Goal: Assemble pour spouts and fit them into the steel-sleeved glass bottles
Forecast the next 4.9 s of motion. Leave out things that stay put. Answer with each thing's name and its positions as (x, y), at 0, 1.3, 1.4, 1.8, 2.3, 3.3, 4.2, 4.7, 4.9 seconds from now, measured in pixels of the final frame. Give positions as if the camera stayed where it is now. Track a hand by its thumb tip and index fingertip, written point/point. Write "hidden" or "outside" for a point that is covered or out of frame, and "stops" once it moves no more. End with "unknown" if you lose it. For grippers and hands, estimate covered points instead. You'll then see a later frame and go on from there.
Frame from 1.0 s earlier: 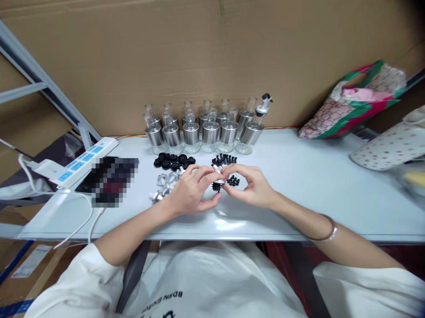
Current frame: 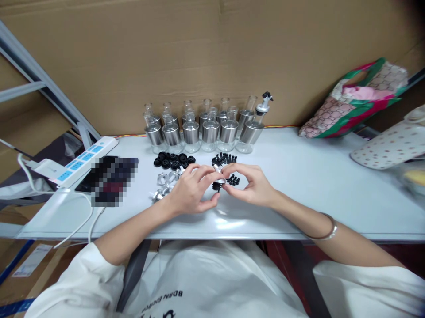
black spout lever cap: hidden hidden hidden (233, 158) (235, 160) (227, 165) (222, 161) (219, 165) (221, 165)
left hand: (217, 192)/(224, 178) (215, 192)/(224, 183) (215, 192)/(224, 183) (218, 191)/(225, 182) (222, 192)/(227, 185) (220, 186)/(224, 174) (218, 183)/(218, 172) (218, 187)/(218, 177) (215, 184)/(222, 179)
right hand: (224, 183)/(224, 181) (224, 157)/(220, 157) (223, 158)/(220, 158) (224, 157)/(223, 160) (236, 158)/(230, 158) (230, 170)/(229, 172) (220, 188)/(220, 159) (223, 180)/(221, 174) (222, 176)/(225, 174)

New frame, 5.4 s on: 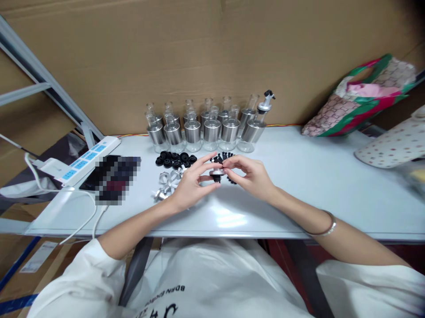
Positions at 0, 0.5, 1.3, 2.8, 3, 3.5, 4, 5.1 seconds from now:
silver pour spout with black stopper: (216, 172) (216, 169) (218, 176) (217, 172) (215, 170) (216, 171) (216, 169) (227, 175)
black spout lever cap: (221, 165) (220, 163) (223, 162) (219, 161) (217, 160) (217, 160) (209, 159) (215, 170)
left hand: (221, 185)/(224, 168) (217, 174)/(211, 161) (221, 188)/(218, 156) (219, 182)/(217, 155) (218, 180)/(214, 154) (219, 181)/(214, 157) (213, 168)/(210, 156) (218, 176)/(219, 167)
right hand: (225, 170)/(223, 169) (229, 168)/(225, 171) (228, 163)/(228, 162) (225, 169)/(222, 163) (220, 180)/(219, 163) (220, 180)/(220, 171) (224, 172)/(216, 160) (221, 181)/(225, 172)

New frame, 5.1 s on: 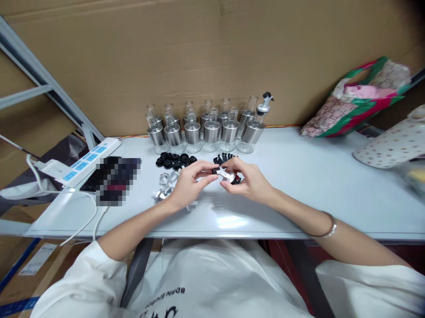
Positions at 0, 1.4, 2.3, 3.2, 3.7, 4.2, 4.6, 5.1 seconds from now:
silver pour spout with black stopper: (227, 176) (235, 174) (248, 171) (260, 147) (245, 154) (240, 155) (234, 161) (229, 166)
black spout lever cap: (215, 170) hidden hidden (268, 151) (257, 141) (252, 135) (243, 145) (234, 156)
steel-sleeved glass bottle: (230, 132) (230, 132) (230, 131) (230, 183) (219, 193) (223, 186) stops
left hand: (218, 177)/(219, 168) (205, 169)/(212, 167) (238, 116)/(231, 107) (237, 144)/(221, 135) (228, 172)/(214, 158) (235, 184)/(221, 157) (237, 205)/(221, 156) (238, 203)/(225, 160)
right hand: (222, 182)/(225, 173) (225, 175)/(230, 181) (238, 169)/(244, 178) (248, 156)/(271, 129) (239, 172)/(238, 150) (229, 193)/(260, 137) (227, 187)/(226, 163) (236, 181)/(219, 172)

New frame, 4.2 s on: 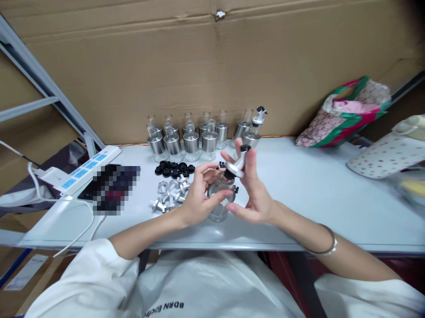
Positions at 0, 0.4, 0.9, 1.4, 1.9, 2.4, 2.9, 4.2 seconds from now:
silver pour spout with black stopper: (234, 167) (229, 173) (224, 177) (226, 176) (243, 117) (232, 120) stops
black spout lever cap: (245, 148) (236, 158) (229, 168) (231, 171) (247, 104) (233, 110) stops
steel-sleeved glass bottle: (220, 196) (221, 195) (221, 198) (221, 196) (233, 142) (227, 143) stops
left hand: (232, 194)/(218, 168) (234, 215)/(218, 167) (234, 213)/(221, 171) (235, 216)/(222, 172) (211, 180)/(200, 156) (185, 156)/(172, 137) (165, 143)/(143, 131) (169, 149)/(147, 132)
right hand: (225, 203)/(252, 151) (223, 197)/(221, 174) (232, 191)/(215, 182) (226, 196)/(217, 183) (239, 130)/(233, 119) (229, 131)/(227, 131) (241, 140)/(258, 115) (233, 150)/(256, 123)

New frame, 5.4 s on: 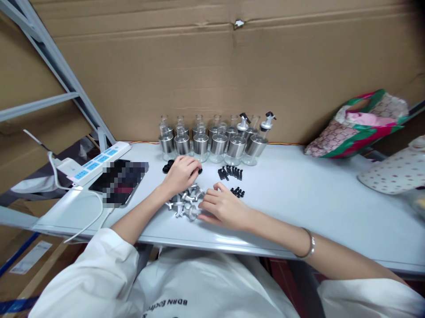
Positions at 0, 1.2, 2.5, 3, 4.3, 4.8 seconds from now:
silver pour spout body: (198, 212) (216, 178) (218, 195) (220, 192) (221, 187) (221, 188)
left hand: (197, 169)/(201, 170) (209, 177)/(207, 178) (217, 187)/(208, 190) (228, 208)/(212, 196) stops
right hand: (197, 216)/(204, 210) (223, 185)/(228, 183) (224, 195)/(225, 198) (225, 192)/(228, 197) (234, 181)/(227, 183) (232, 183)/(228, 183)

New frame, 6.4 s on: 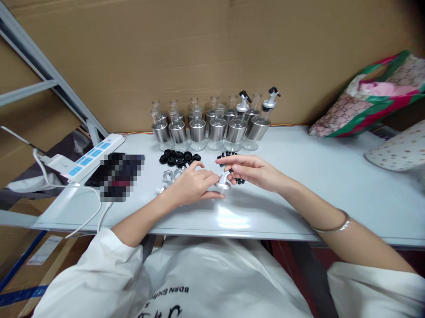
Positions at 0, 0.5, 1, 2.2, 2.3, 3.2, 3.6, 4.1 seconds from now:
silver pour spout body: (224, 180) (224, 183) (225, 183) (227, 162) (227, 159) (228, 162) (227, 167) (226, 168)
small black spout tip: (230, 170) (232, 173) (233, 174) (240, 161) (239, 159) (238, 165) hidden hidden
black ribbed stopper: hidden hidden hidden (181, 155) (183, 156) (214, 163) (219, 168) (218, 168)
left hand: (226, 198)/(215, 185) (226, 201)/(218, 185) (226, 202)/(217, 185) (186, 154)/(189, 151) (191, 153)/(192, 150) (211, 164)/(206, 161) (217, 170)/(207, 169) (216, 170)/(207, 170)
right hand: (232, 167)/(217, 165) (233, 174)/(223, 175) (234, 175)/(225, 177) (241, 162)/(232, 157) (240, 160)/(233, 154) (235, 166)/(228, 159) (230, 169)/(233, 165) (227, 172)/(231, 169)

